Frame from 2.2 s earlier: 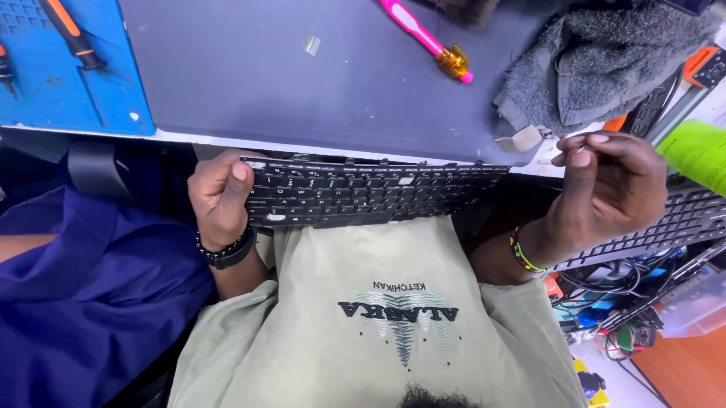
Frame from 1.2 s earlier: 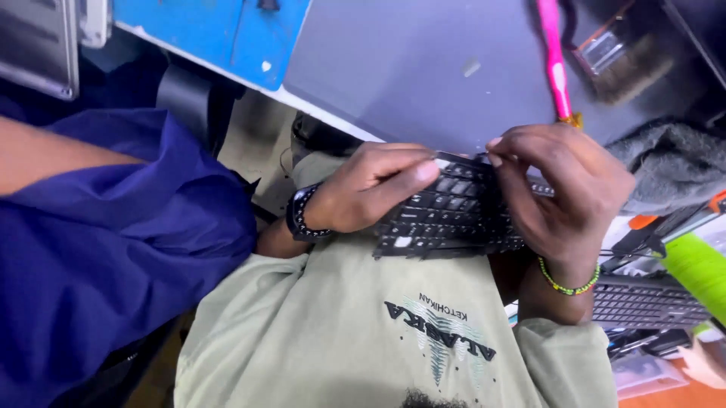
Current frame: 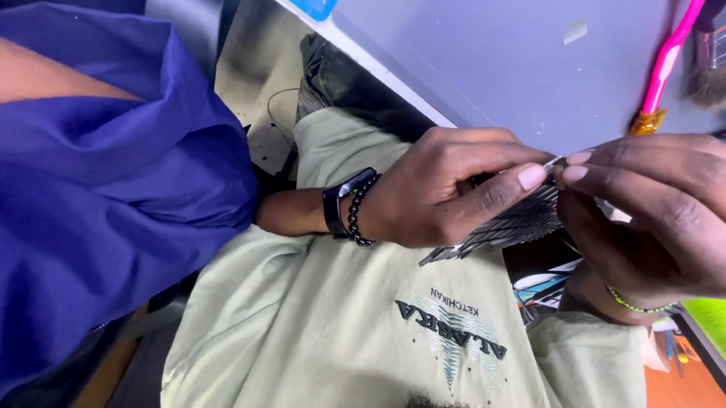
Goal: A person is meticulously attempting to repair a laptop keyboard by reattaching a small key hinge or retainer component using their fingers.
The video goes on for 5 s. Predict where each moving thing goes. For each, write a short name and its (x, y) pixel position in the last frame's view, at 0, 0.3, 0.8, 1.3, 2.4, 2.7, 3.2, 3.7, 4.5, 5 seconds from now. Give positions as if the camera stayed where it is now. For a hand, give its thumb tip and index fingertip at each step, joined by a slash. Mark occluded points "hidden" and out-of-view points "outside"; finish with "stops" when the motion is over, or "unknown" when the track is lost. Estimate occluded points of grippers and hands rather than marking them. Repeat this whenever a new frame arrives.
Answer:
small keycap with hinge: (558, 163) (559, 160) (562, 162) (550, 166) (568, 156) (543, 156) (543, 142) (548, 147) (553, 150) (550, 154)
left hand: (532, 179)/(563, 167) (530, 179)/(560, 172) (532, 185)/(555, 177) (545, 180)/(539, 187) (556, 163)/(571, 143) (532, 164)/(541, 150) (527, 149)/(537, 131) (533, 148)/(540, 136) (529, 152)/(545, 140) (527, 153)/(545, 142)
right hand: (565, 180)/(580, 171) (571, 169)/(585, 169) (572, 168)/(574, 172) (570, 182)/(563, 159) (585, 153)/(591, 166) (568, 160)/(562, 163) (556, 139)/(581, 138) (551, 146)/(681, 146) (568, 143)/(594, 148) (564, 147)/(582, 141)

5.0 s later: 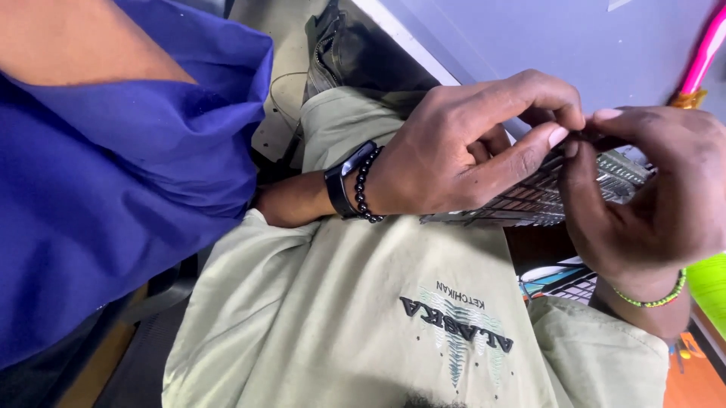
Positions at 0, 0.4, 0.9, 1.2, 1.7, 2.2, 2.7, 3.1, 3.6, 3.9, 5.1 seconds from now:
black laptop keyboard: (547, 190) (550, 192) (552, 192) (547, 193) (535, 191) (525, 193) (522, 192) (524, 190) (526, 191) (522, 188) (529, 211)
left hand: (553, 132)/(573, 120) (552, 133)/(575, 120) (556, 132)/(581, 122) (555, 131)/(588, 127) (562, 130)/(591, 122) (562, 132)/(590, 120) (564, 134)/(589, 124) (564, 136)/(586, 127) (565, 139)/(587, 129) (565, 139)/(589, 129) (548, 167)/(610, 121)
right hand: (590, 129)/(612, 122) (595, 116)/(626, 152) (596, 115)/(612, 156) (590, 126)/(649, 156) (586, 145)/(585, 141) (582, 166)/(578, 145) (572, 164)/(567, 156) (563, 155)/(602, 170) (582, 157)/(576, 146) (578, 144)/(586, 142) (618, 197)/(616, 179)

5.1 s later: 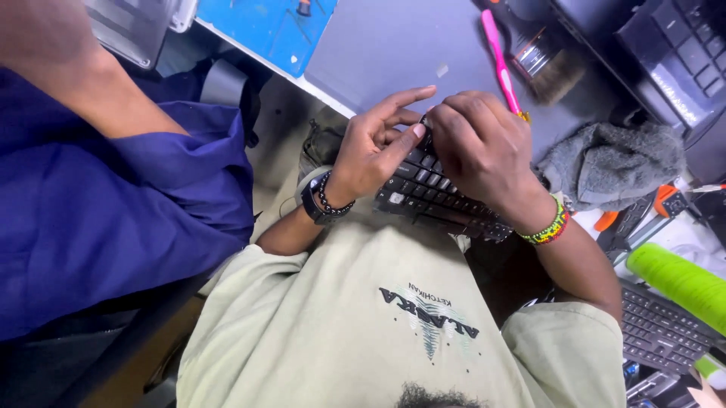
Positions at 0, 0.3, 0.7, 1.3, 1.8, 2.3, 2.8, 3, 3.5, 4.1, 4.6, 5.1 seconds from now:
black laptop keyboard: (445, 193) (454, 192) (462, 187) (455, 174) (456, 140) (450, 134) stops
small keycap with hinge: hidden hidden hidden hidden (472, 24) (532, 144) (571, 206) (568, 209) (570, 181) (548, 172) (544, 172) (518, 145)
left hand: (415, 128)/(429, 93) (422, 121)/(437, 100) (426, 124)/(443, 106) (419, 94)/(432, 70) (426, 37)/(432, 14) (529, 162)/(556, 134) (568, 221)/(592, 180) (555, 236)/(589, 187) (570, 200)/(577, 181) (559, 163)/(554, 175) (554, 173)/(559, 172) (522, 143)/(526, 139)
right hand: (437, 116)/(432, 108) (439, 112)/(435, 106) (442, 111)/(439, 110) (446, 103)/(438, 88) (482, 25)/outside (543, 145)/(549, 141) (567, 200)/(569, 215) (563, 209)/(563, 221) (574, 186)/(584, 176) (546, 178)/(549, 172) (541, 181)/(543, 178) (515, 156)/(523, 155)

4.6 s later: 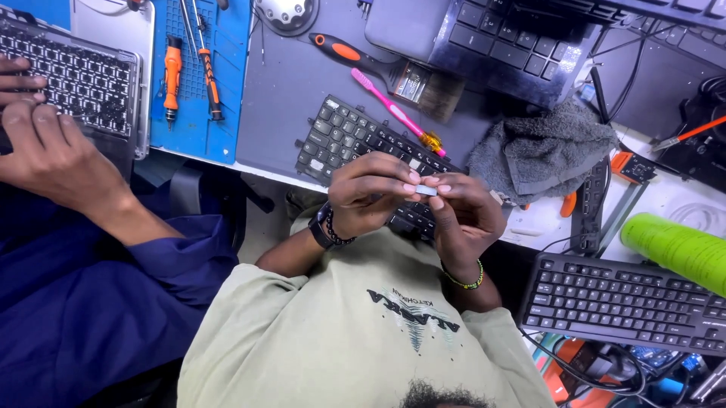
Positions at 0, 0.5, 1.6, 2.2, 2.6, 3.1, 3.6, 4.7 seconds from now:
black laptop keyboard: (388, 168) (388, 168) (393, 169) (406, 196) (412, 205) (418, 200) stops
small keycap with hinge: (425, 190) (398, 173) (374, 173) (380, 186) (358, 190) (330, 184) (322, 182) (321, 175)
left hand: (419, 193)/(416, 193) (391, 173)/(388, 171) (334, 149)/(317, 121) (340, 173)/(314, 146) (339, 190)/(324, 168) (320, 190)/(324, 181) (311, 183)/(318, 177) (307, 174)/(314, 171)
right hand: (439, 196)/(445, 192) (409, 181)/(417, 178) (374, 175)/(383, 170) (378, 190)/(384, 180) (358, 194)/(362, 185) (335, 188)/(339, 182) (327, 185)/(330, 182) (333, 178)/(331, 180)

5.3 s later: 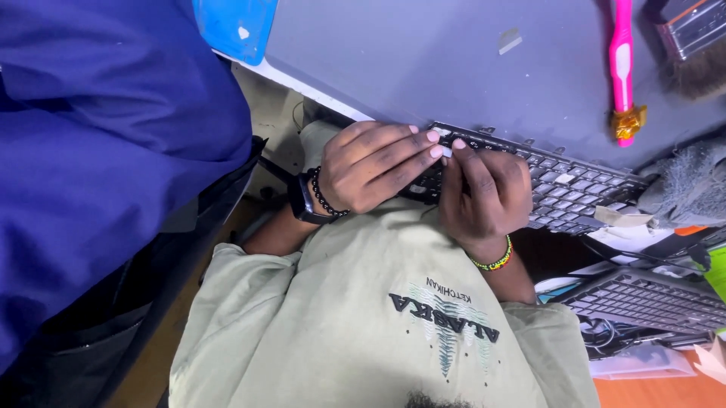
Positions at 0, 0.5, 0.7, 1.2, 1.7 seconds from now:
left hand: (427, 162)/(440, 154) (430, 150)/(439, 147) (428, 148)/(438, 145) stops

